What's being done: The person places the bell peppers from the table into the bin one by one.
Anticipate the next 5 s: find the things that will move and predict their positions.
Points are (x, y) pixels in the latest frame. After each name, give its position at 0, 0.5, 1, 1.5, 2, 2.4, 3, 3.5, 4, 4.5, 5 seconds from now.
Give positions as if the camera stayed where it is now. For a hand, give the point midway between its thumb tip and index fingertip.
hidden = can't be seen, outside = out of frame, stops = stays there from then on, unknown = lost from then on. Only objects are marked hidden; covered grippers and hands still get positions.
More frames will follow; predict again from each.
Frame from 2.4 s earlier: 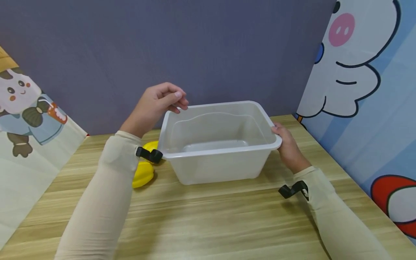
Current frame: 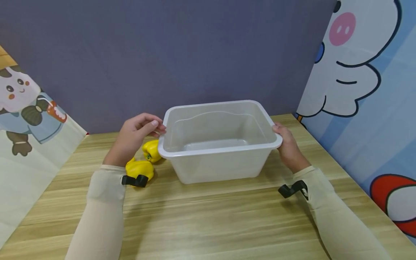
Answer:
left hand: (160, 123) (150, 124) (151, 132) (154, 135) (151, 142) (151, 146) (153, 156) (151, 161) (151, 166) (153, 165) (156, 165)

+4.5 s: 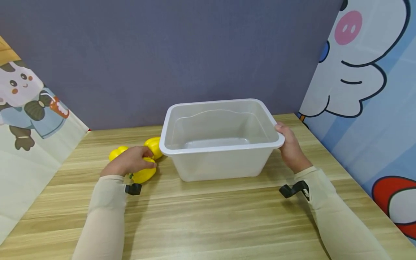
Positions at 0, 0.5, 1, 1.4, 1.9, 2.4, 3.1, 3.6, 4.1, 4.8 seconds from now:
yellow bell pepper: (143, 170) (146, 172) (146, 171) (146, 170) (147, 171) (150, 170) stops

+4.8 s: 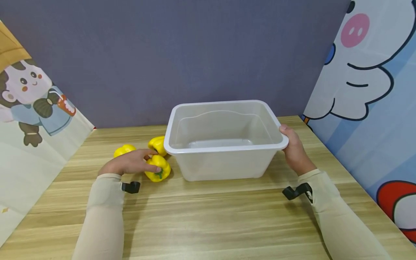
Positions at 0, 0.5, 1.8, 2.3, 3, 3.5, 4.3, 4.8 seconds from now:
yellow bell pepper: (157, 168) (158, 168) (156, 162) (155, 156) (155, 149) (156, 147) stops
left hand: (158, 163) (157, 161) (155, 157) (155, 151) (152, 143) (153, 142) stops

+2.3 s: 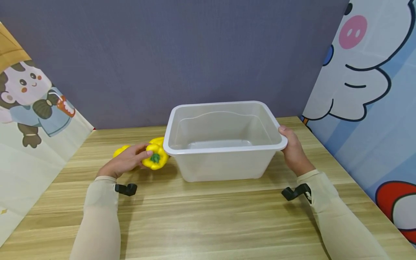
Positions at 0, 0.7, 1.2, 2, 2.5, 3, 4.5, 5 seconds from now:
yellow bell pepper: (155, 157) (155, 149) (156, 147) (158, 148) (158, 146) (156, 142) (152, 134) (151, 131)
left hand: (154, 152) (152, 143) (153, 143) (154, 142) (154, 141) (153, 138) (147, 129) (145, 126)

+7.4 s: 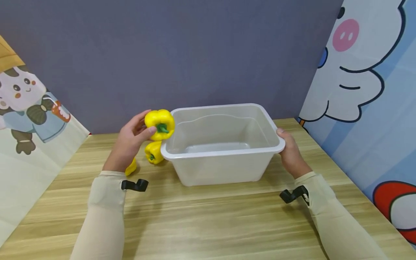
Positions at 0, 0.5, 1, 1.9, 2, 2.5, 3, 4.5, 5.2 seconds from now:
yellow bell pepper: (159, 125) (165, 123) (170, 122) (178, 122) (179, 122) (181, 122) (185, 124) (192, 117) (201, 113)
left hand: (153, 118) (158, 117) (164, 116) (173, 114) (173, 114) (177, 116) (182, 116) (191, 109) (200, 104)

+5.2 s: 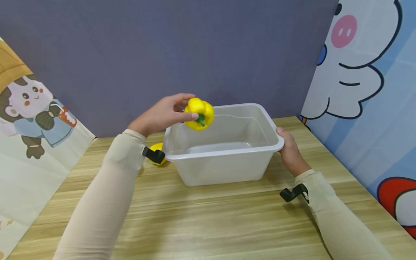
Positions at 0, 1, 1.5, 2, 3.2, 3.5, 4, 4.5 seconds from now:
yellow bell pepper: (199, 114) (207, 111) (216, 111) (220, 113) (224, 119) stops
left hand: (197, 105) (207, 102) (216, 103) (221, 105) (224, 112) stops

